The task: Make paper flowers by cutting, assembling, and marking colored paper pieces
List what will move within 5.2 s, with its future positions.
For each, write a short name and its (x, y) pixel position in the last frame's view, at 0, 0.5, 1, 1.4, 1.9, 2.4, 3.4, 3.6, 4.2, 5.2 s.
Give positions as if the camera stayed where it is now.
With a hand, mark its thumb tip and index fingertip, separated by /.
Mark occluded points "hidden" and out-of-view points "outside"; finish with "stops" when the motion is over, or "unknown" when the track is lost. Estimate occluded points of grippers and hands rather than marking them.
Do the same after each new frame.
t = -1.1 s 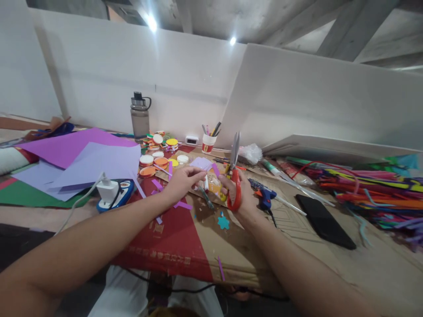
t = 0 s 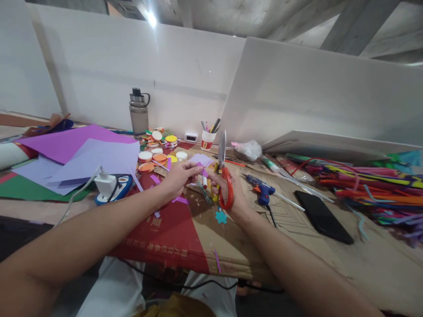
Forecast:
red-handled scissors: (223, 170) (219, 171) (221, 170) (220, 171) (224, 169) (220, 179) (212, 178) stops
small purple paper piece: (204, 172) (203, 171) (205, 170) (204, 172) (209, 169) (202, 172) (194, 156) (194, 156) (195, 156) (190, 155)
left hand: (207, 167)/(202, 170) (207, 169)/(200, 174) (204, 165)/(199, 172) (206, 166)/(201, 173) (204, 167)/(201, 169) (203, 167)/(199, 170) (197, 156)/(194, 160) (197, 157)/(194, 160) (198, 155)/(193, 161) (194, 154)/(192, 156)
right hand: (208, 172)/(215, 169) (205, 175)/(212, 170) (206, 175)/(214, 170) (206, 174)/(214, 170) (210, 175)/(217, 169) (213, 180)/(214, 173) (203, 185)/(204, 184) (203, 185)/(204, 185) (203, 185)/(205, 186) (202, 183)/(211, 190)

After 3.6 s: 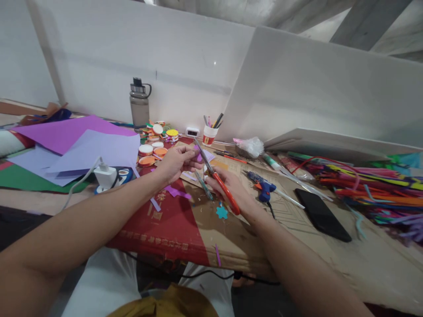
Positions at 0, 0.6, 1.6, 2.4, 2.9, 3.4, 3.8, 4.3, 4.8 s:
red-handled scissors: (213, 173) (213, 173) (213, 174) (220, 165) (233, 162) (236, 161) (214, 171) stops
small purple paper piece: (196, 151) (197, 150) (192, 149) (199, 154) (211, 169) (205, 160) (199, 151) stops
left hand: (199, 151)/(196, 154) (200, 149)/(195, 155) (196, 148)/(194, 150) (199, 152)/(194, 151) (213, 173)/(209, 168) (209, 160)/(204, 162) (204, 153)/(197, 153) (205, 154)/(199, 154) (206, 155)/(198, 154)
right hand: (205, 180)/(205, 180) (204, 179)/(206, 181) (204, 178)/(212, 185) (210, 169)/(213, 168) (214, 169)/(222, 157) (223, 162)/(222, 158) (206, 176)/(208, 177) (205, 178)/(209, 181) (205, 176)/(208, 182)

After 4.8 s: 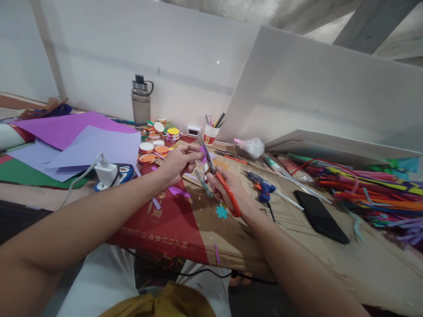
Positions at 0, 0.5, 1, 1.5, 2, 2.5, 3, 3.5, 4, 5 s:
red-handled scissors: (214, 172) (233, 160) (232, 161) (227, 162) (219, 165) (219, 165) (229, 163) (228, 164) stops
small purple paper piece: (202, 152) (207, 160) (210, 166) (207, 166) (199, 150) (197, 149) (202, 159) (203, 197) (198, 204) (198, 204)
left hand: (207, 154)/(200, 152) (209, 161)/(203, 161) (210, 164)/(203, 165) (214, 172)/(209, 171) (206, 157)/(202, 156) (204, 153)/(201, 155) (210, 165)/(204, 166) (203, 207)/(200, 206) (209, 181)/(209, 181) (215, 176)/(214, 179)
right hand: (205, 175)/(209, 181) (214, 167)/(223, 160) (215, 169)/(223, 159) (212, 170)/(218, 159) (210, 170)/(211, 161) (212, 170)/(211, 168) (218, 166)/(219, 159) (222, 167)/(222, 158) unknown

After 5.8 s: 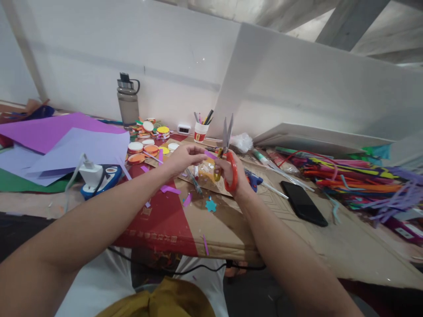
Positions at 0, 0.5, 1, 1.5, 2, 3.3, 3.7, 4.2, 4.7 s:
red-handled scissors: (226, 155) (214, 159) (209, 165) (208, 166) (207, 164) (209, 162) (209, 161) (212, 161) (208, 159)
small purple paper piece: (210, 154) (196, 145) (191, 144) (191, 143) (190, 141) (201, 145) (201, 145) (204, 148) (201, 145)
left hand: (208, 156)/(208, 155) (197, 143)/(196, 145) (190, 141)/(191, 142) (191, 141)/(190, 144) (190, 140)/(191, 143) (205, 148)/(198, 150) (206, 148)/(198, 151) (206, 151)/(202, 152) (203, 152)/(199, 152)
right hand: (213, 159)/(218, 152) (203, 162)/(208, 164) (199, 169)/(204, 174) (198, 170)/(204, 175) (197, 168)/(201, 172) (200, 165)/(204, 169) (198, 164)/(204, 169) (201, 161)/(208, 169) (201, 162)/(203, 168)

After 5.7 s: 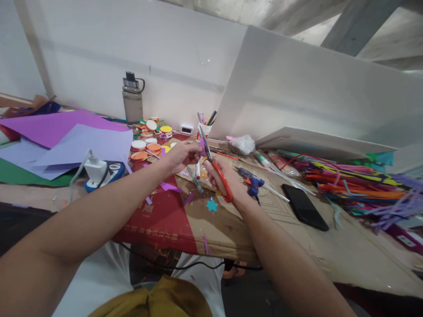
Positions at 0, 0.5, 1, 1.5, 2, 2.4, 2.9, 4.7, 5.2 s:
red-handled scissors: (211, 160) (211, 161) (219, 163) (218, 171) (218, 172) (216, 173) (217, 171) (218, 155) (209, 163)
small purple paper piece: (189, 199) (189, 199) (189, 199) (189, 199) (189, 199) (189, 199) (189, 199) (194, 143) (190, 138)
small purple paper piece: (202, 145) (203, 146) (201, 181) (187, 204) stops
left hand: (206, 150)/(201, 152) (205, 151)/(203, 152) (195, 184)/(196, 177) (195, 205)/(189, 201) (207, 154)/(197, 159) (203, 140)/(192, 150) (204, 155)/(192, 163) (200, 141)/(195, 141) (191, 131)/(187, 135)
right hand: (201, 164)/(208, 170) (200, 165)/(209, 171) (212, 162)/(215, 166) (214, 170)/(220, 172) (218, 174)/(222, 171) (217, 176)/(222, 172) (218, 173)/(223, 170) (210, 155)/(210, 154) (201, 167)/(202, 167)

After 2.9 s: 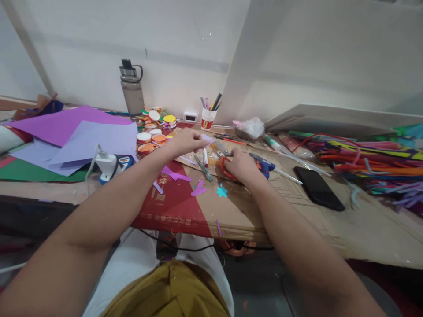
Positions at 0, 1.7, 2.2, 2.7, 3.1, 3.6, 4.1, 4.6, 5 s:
red-handled scissors: (225, 158) (226, 140) (216, 149) stops
small purple paper piece: (200, 185) (201, 129) (195, 124) stops
left hand: (210, 142)/(199, 150) (206, 126)/(200, 127) (196, 117)/(191, 121) stops
right hand: (226, 160)/(231, 156) (218, 141)/(217, 140) (209, 154)/(209, 154) unknown

